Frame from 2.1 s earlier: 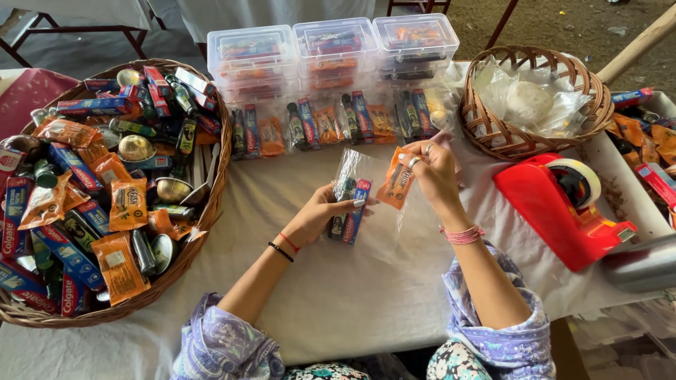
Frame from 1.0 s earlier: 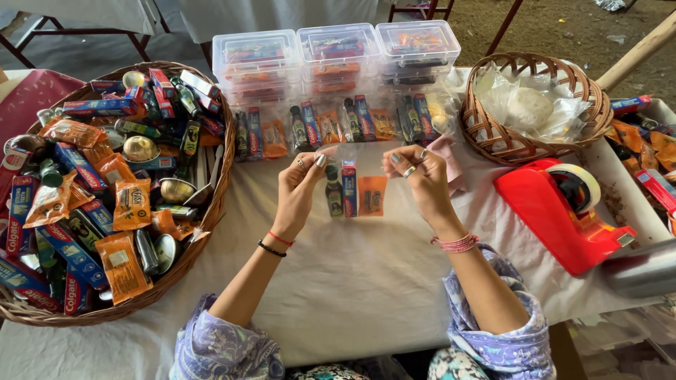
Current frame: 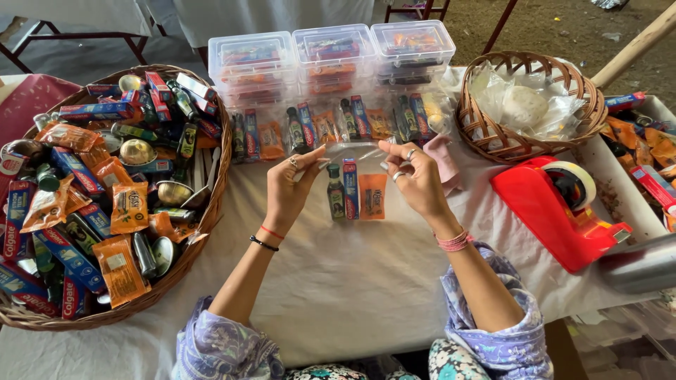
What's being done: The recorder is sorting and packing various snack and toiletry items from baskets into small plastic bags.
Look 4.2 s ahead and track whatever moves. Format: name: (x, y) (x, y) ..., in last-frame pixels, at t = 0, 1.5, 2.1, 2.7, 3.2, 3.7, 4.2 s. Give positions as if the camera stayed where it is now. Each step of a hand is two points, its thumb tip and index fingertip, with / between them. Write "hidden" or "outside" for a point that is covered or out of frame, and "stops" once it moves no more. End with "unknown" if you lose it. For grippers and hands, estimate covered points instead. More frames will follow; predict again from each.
clear plastic bag with oil bottle and toothpaste: (354, 188) (360, 203) (276, 126) (256, 130) (258, 125) (256, 126) (258, 133)
orange soap packet: (372, 196) (377, 209) (294, 131) hidden hidden hidden (276, 138)
left hand: (320, 163)/(322, 145) (353, 199)/(324, 157) (265, 117)/(234, 88) (323, 127)/(291, 98) (300, 126)/(277, 107) (295, 128)/(272, 107) (211, 139)/(199, 116)
right hand: (387, 167)/(381, 145) (378, 173)/(376, 162) (388, 164)/(382, 161) (377, 172)/(369, 174) stops

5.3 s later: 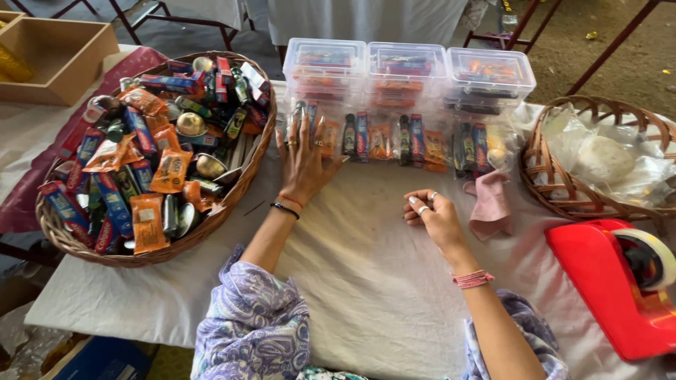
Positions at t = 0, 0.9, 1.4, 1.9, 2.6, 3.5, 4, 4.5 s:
small dark green oil bottle: hidden hidden hidden hidden (66, 123) (108, 114) (193, 118) (264, 194)
orange soap packet: hidden hidden hidden hidden hidden (150, 117) (231, 142) (290, 228)
left hand: (343, 160)/(321, 120) (113, 132)/(72, 126) (168, 146)/(103, 137) (150, 148)/(144, 139) (89, 110)/(78, 94) (159, 99)/(151, 111) (265, 121)/(260, 111) (255, 146)/(254, 138)

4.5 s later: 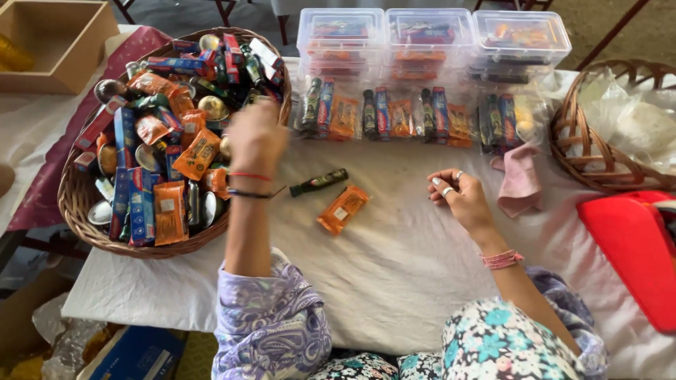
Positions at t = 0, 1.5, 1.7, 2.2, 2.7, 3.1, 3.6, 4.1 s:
orange soap packet: (343, 209) (343, 209) (343, 209) (343, 209) (332, 227) (270, 144) (322, 155) (322, 155)
small gold foil cup: hidden (358, 199) (358, 199) (358, 199) (358, 199) (358, 199) (358, 199) (344, 202)
blue and red Colgate toothpaste box: hidden hidden hidden hidden hidden (144, 206) (168, 176) (383, 216)
left hand: (271, 129)/(268, 120) (341, 195)/(331, 171) (330, 181)/(325, 173) (318, 169)/(322, 164) (338, 217)/(335, 188) (251, 124)/(216, 98) (161, 129)/(137, 114) (381, 191)/(376, 186)

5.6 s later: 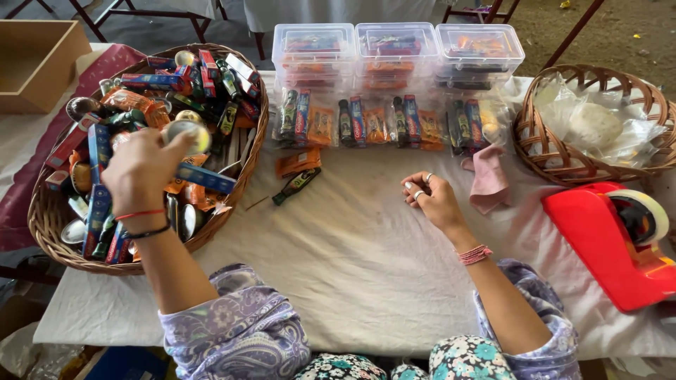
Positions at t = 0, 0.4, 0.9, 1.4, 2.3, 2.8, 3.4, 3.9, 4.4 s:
small gold foil cup: (188, 137) (226, 144) stops
blue and red Colgate toothpaste box: (203, 177) (292, 180) (378, 183) (392, 179) (383, 188) (387, 188) (380, 187) (387, 184) (378, 189)
pink cloth: (488, 178) (488, 178) (491, 178) (367, 181) (409, 170) (429, 175) (406, 171) (423, 169) (391, 173)
left hand: (197, 140)/(170, 151) (298, 142)/(280, 151) (369, 189)/(371, 176) (361, 171)/(357, 153) (377, 194)/(372, 177) (378, 197)/(369, 167) (381, 195)/(366, 159) (383, 193)/(380, 179) (379, 194)/(364, 160)
right hand: (409, 185)/(405, 184) (409, 186)/(405, 185) (451, 165)/(459, 151) (381, 201)/(363, 184) (421, 185)/(409, 171) (434, 175)/(427, 157) (416, 188)/(406, 174) (442, 173)/(434, 166) (407, 186)/(402, 176)

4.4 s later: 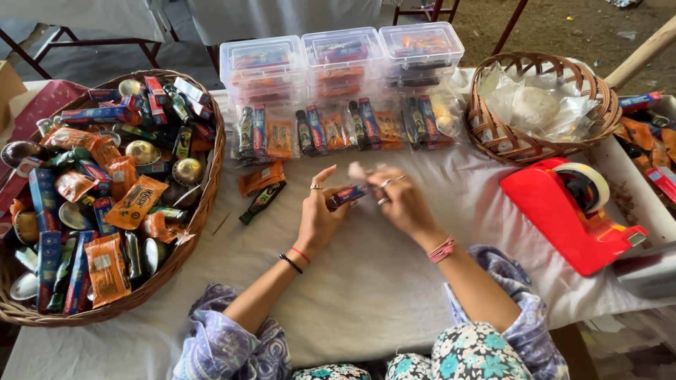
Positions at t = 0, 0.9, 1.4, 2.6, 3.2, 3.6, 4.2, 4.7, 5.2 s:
orange soap packet: (262, 177) (262, 177) (262, 177) (262, 177) (262, 177) (262, 177) (262, 177) (262, 177) (278, 173)
blue and red Colgate toothpaste box: (350, 195) (365, 186) (368, 185) (351, 183) (369, 199) (352, 189) (361, 196) (376, 215) (390, 171)
pink cloth: (361, 177) (347, 189) (344, 191) (374, 175) (362, 168) (357, 164) (372, 172) (362, 180) (388, 175)
left hand: (352, 201)/(333, 169) (338, 192)/(328, 165) (350, 201)/(329, 162) (342, 191)/(331, 169) (364, 210)/(365, 175) (350, 196)/(350, 178) (352, 201)/(359, 193) (369, 209)/(361, 218) (298, 176)/(268, 162)
right hand: (378, 190)/(371, 180) (349, 219)/(337, 205) (357, 213)/(348, 204) (386, 188)/(381, 176) (372, 190)/(371, 185) (375, 198)/(366, 169) (376, 188)/(368, 174) (373, 188)/(364, 175) (404, 184)/(390, 173)

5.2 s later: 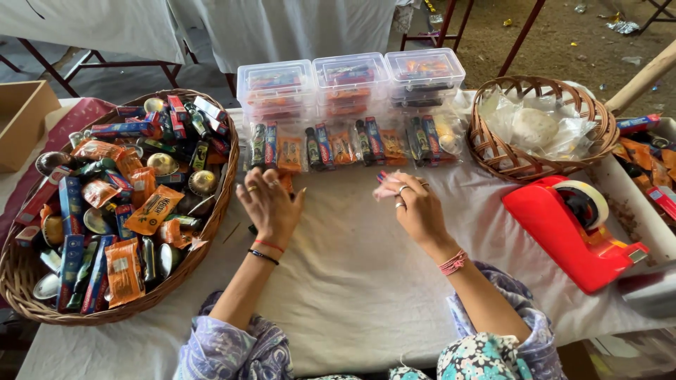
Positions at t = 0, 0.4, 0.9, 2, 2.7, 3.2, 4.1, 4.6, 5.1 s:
orange soap packet: (282, 184) (320, 184) hidden (334, 214) (320, 198) (328, 196) (340, 206) (346, 212) (365, 240)
blue and red Colgate toothpaste box: (389, 183) (390, 191) (392, 205) stops
pink cloth: (389, 188) (361, 184) (344, 200) (339, 208) (329, 220) (323, 233) (357, 187) (363, 191) (364, 196)
left hand: (302, 188)/(273, 174) (314, 180)/(319, 184) (324, 198)/(354, 185) (306, 191)/(352, 183) (323, 200)/(323, 187) (309, 192)/(334, 189) (352, 214)/(362, 206) (334, 207)/(340, 192) (333, 224)/(367, 231)
right hand: (403, 195)/(389, 185) (377, 208)/(367, 183) (344, 232)/(339, 199) (332, 254)/(346, 203) (335, 247)/(329, 214) (324, 280)/(321, 221) (353, 217)/(365, 178) (377, 197)/(367, 207) (361, 208)/(375, 175)

